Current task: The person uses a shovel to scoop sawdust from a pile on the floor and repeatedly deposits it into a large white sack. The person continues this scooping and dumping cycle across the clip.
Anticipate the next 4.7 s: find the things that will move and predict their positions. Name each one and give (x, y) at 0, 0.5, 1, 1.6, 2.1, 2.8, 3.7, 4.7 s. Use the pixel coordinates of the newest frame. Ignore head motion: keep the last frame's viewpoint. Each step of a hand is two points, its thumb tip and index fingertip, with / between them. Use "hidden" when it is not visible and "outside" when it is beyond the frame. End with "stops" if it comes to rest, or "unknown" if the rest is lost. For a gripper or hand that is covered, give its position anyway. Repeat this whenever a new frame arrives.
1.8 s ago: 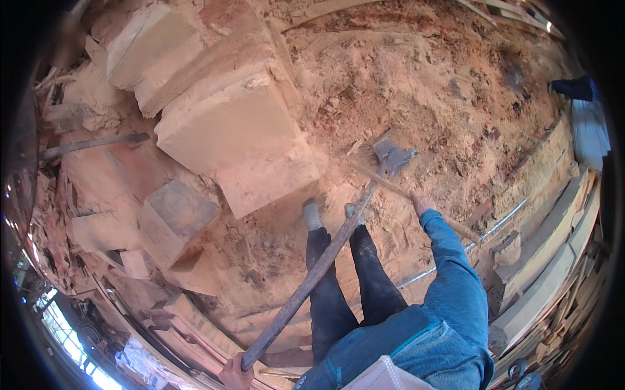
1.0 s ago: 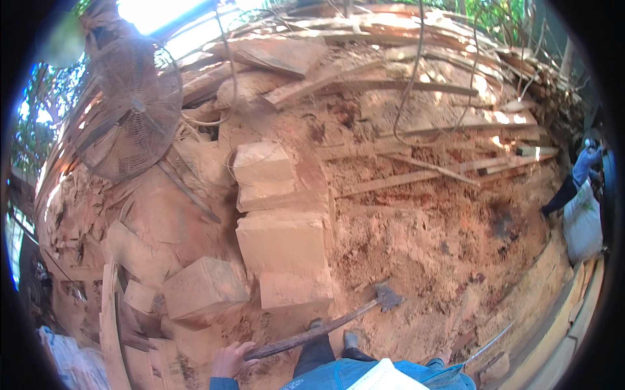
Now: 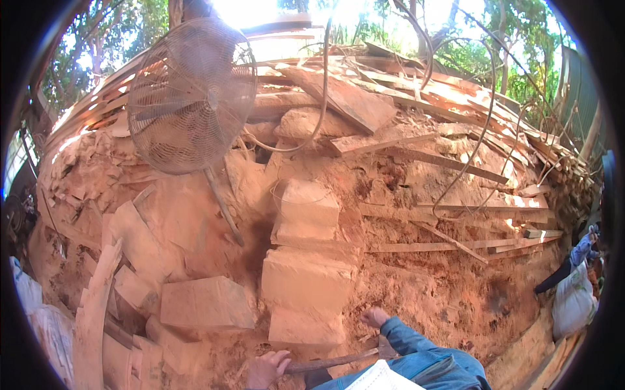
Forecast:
long wooden-handled shovel: (332, 363) (376, 362) (407, 386) outside outside (380, 374) (390, 374) outside
left hand: (290, 362)/(286, 354) (367, 364)/(366, 357) outside unknown
right hand: (361, 318)/(367, 321) (391, 350)/(388, 357) (389, 359)/(384, 361) (360, 388)/outside outside (372, 349)/(372, 356) (381, 346)/(385, 349) (381, 370)/(385, 373)

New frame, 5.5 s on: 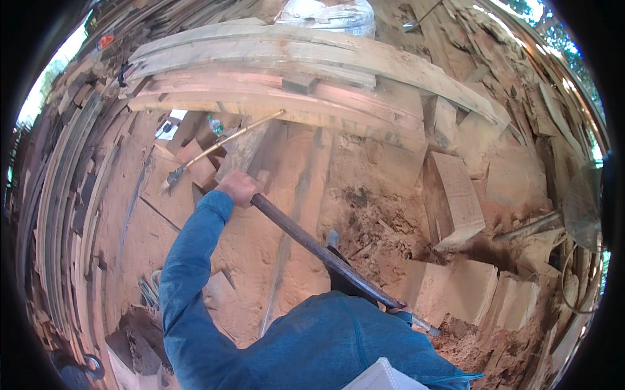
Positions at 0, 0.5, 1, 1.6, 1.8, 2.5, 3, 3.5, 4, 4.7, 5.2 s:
long wooden-handled shovel: (352, 275) (366, 189) (349, 70) (307, 7) (311, 11) (398, 74) (411, 222) (370, 236) (374, 243) (374, 283) (348, 270)
left hand: (249, 199)/(251, 194) (248, 123)/(248, 121) (230, 58)/(232, 55) (257, 40)/(251, 42) (285, 37)/(281, 41) (258, 92)/(256, 88) (314, 96)/(314, 91) (371, 116)/(375, 115) (368, 131)/(376, 134) (357, 212)/(362, 205) (296, 186)/(311, 182)
right hand: (406, 302)/(405, 305) (422, 222)/(420, 223) (401, 90)/(399, 90) (324, 5)/(324, 7) (321, 8)/(322, 10) (390, 57)/(387, 63) (416, 217)/(411, 215) (364, 270)/(364, 261) (368, 278)/(366, 271) (368, 277)/(365, 274) (351, 266)/(348, 265)

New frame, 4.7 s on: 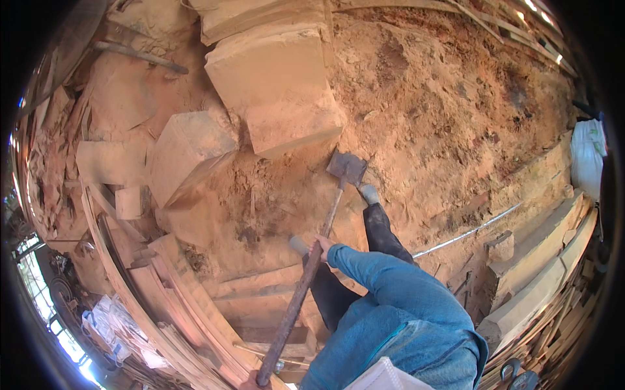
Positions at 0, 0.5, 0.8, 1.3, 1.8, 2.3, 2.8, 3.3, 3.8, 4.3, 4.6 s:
long wooden-handled shovel: (315, 255) (320, 257) (322, 256) (338, 238) (342, 220) (350, 200) (352, 195) (359, 195) (358, 222) (309, 285) (266, 327)
left hand: (269, 380)/(261, 373) (282, 378)/(272, 367) (275, 366)/(270, 358) (303, 343)/(294, 340) (302, 338)/(295, 333) (310, 314)/(305, 308) (314, 307)/(310, 302) (324, 313)/(320, 308) (320, 334)/(314, 329) (293, 356)/(287, 351) (278, 386)/(271, 382)
right hand: (314, 233)/(314, 241) (314, 247)/(315, 251) (319, 244)/(319, 248) (335, 223)/(337, 227) (337, 212)/(338, 215) (348, 178)/(351, 182) (352, 168)/(357, 172) (356, 164)/(361, 168) (360, 176)/(367, 180) (315, 211)/(321, 215) (257, 255)/(260, 259)

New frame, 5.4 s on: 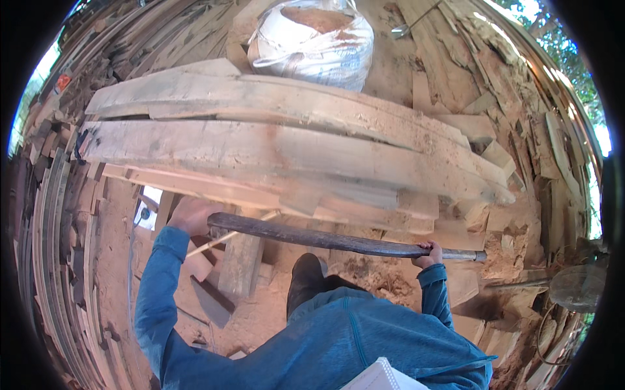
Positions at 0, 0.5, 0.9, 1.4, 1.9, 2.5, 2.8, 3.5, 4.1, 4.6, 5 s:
long wooden-handled shovel: (366, 247) (338, 134) (296, 62) (308, 63) (408, 148) (387, 329) (363, 339) (372, 364) outside (377, 375) (363, 363)
left hand: (208, 226)/(216, 216) (176, 167)/(177, 159) (188, 155)/(184, 150) (270, 165)/(269, 164) (225, 189)/(226, 184) (333, 202)/(338, 203) (383, 214)/(387, 215) (438, 277)/(441, 279) (418, 327)/(420, 326) (371, 324)/(377, 319) (338, 345)/(344, 336)
right hand: (429, 240)/(431, 247) (380, 127)/(383, 131) (323, 48)/(324, 50) (308, 54)/(310, 57) (400, 130)/(396, 137) (395, 333)/(391, 333) (358, 354)/(355, 353) (343, 381)/(343, 381) outside (378, 376)/(373, 375) (370, 358)/(366, 360)

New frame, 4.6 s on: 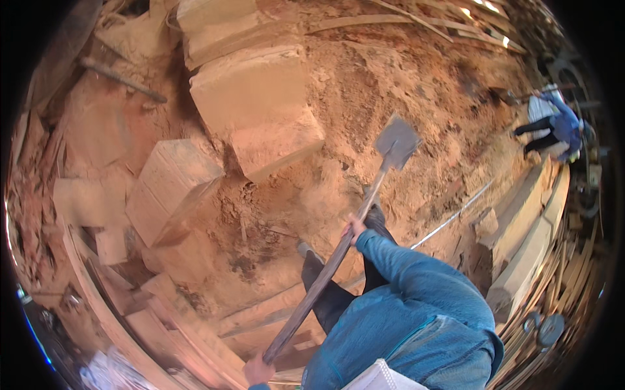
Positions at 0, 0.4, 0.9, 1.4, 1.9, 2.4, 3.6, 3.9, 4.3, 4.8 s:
long wooden-handled shovel: (344, 246) (340, 232) (368, 210) (364, 196) (368, 191) (379, 195) (282, 345) (271, 373) outside outside
left hand: (271, 365)/(264, 355) (313, 360)/(302, 355) (359, 325)/(350, 326) (349, 310)/(341, 306) (350, 301)/(343, 297) (345, 319)/(338, 312) outside outside outside outside
right hand: (349, 212)/(349, 222) (331, 217)/(335, 225) (359, 191)/(364, 196) (360, 176)/(363, 180) (362, 167)/(366, 171) (374, 171)/(378, 175) (258, 266)/(264, 270) (229, 305)/(235, 308) (199, 357)/(202, 361) outside

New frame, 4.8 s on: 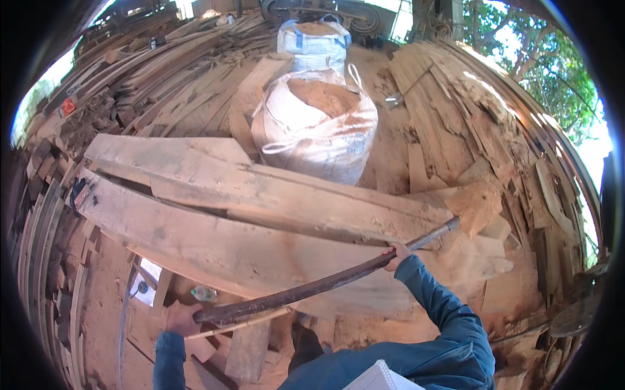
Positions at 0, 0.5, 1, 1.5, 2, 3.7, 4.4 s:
long wooden-handled shovel: (356, 272) (317, 171) (345, 186) (429, 314) outside outside outside
left hand: (199, 317)/(200, 312) (271, 279)/(266, 270) (282, 300)/(280, 292) (261, 309)/(264, 308) (360, 344)/(365, 345) outside outside
right hand: (392, 243)/(393, 248) (328, 146)/(328, 150) (342, 178)/(341, 181) (424, 305)/(420, 312) outside outside outside

